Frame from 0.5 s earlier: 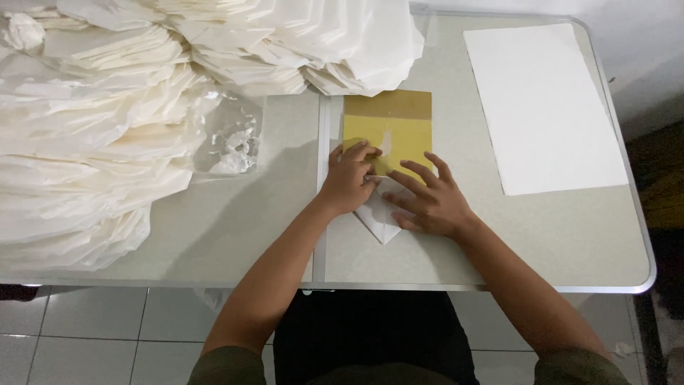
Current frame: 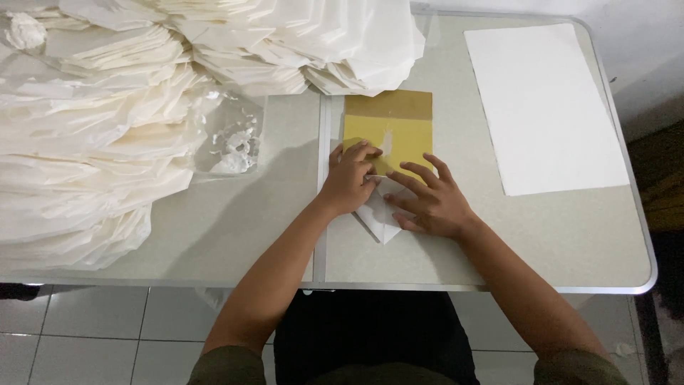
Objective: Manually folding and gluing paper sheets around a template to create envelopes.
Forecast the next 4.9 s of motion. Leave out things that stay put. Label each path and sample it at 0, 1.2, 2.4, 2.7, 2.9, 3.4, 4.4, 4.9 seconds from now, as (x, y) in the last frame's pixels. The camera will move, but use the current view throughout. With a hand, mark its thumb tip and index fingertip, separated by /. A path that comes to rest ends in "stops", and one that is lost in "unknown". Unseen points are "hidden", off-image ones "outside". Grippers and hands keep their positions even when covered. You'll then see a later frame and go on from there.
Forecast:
folded white paper envelope: (383, 209) (391, 202) (405, 188) (409, 186) (409, 184) (405, 177) (393, 190) (392, 190)
left hand: (380, 180)/(376, 180) (381, 174)/(378, 175) (390, 192)/(398, 168) (394, 202)/(402, 180) (397, 203)/(405, 194) (399, 198)/(399, 195) (389, 191)/(383, 194) (383, 189)/(379, 178)
right hand: (394, 213)/(386, 201) (410, 182)/(413, 146) (408, 197)/(422, 155) (408, 191)/(424, 157) (409, 191)/(420, 159) (409, 198)/(426, 180) (401, 197)/(388, 176) (399, 191)/(397, 153)

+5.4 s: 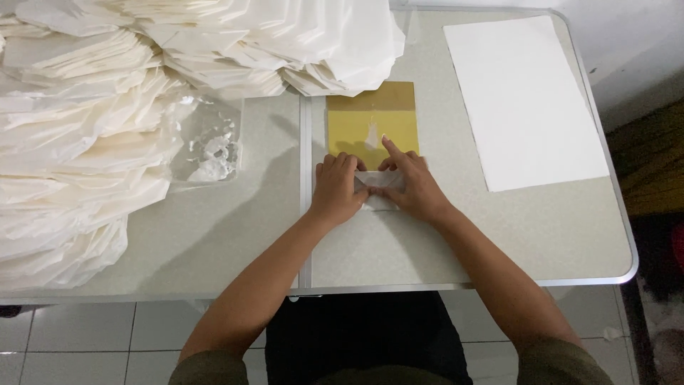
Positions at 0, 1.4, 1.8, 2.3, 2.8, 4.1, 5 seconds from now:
yellow cardboard template: (372, 128) (385, 163) (388, 161) (399, 157) (425, 181) (489, 224) (461, 201)
folded white paper envelope: (377, 189) (376, 214) (377, 215) (383, 216) (372, 222) (363, 235) (369, 254)
left hand: (372, 188)/(361, 173) (364, 212)/(362, 206) (365, 216)/(357, 186) (365, 215)/(363, 186) (357, 211)/(366, 172) (356, 239)/(345, 257) (385, 285)/(390, 272)
right hand: (375, 190)/(383, 139) (396, 223)/(388, 186) (394, 224)/(385, 189) (411, 206)/(412, 176) (443, 161)/(478, 127) (585, 180)/(638, 169) (542, 103)/(577, 73)

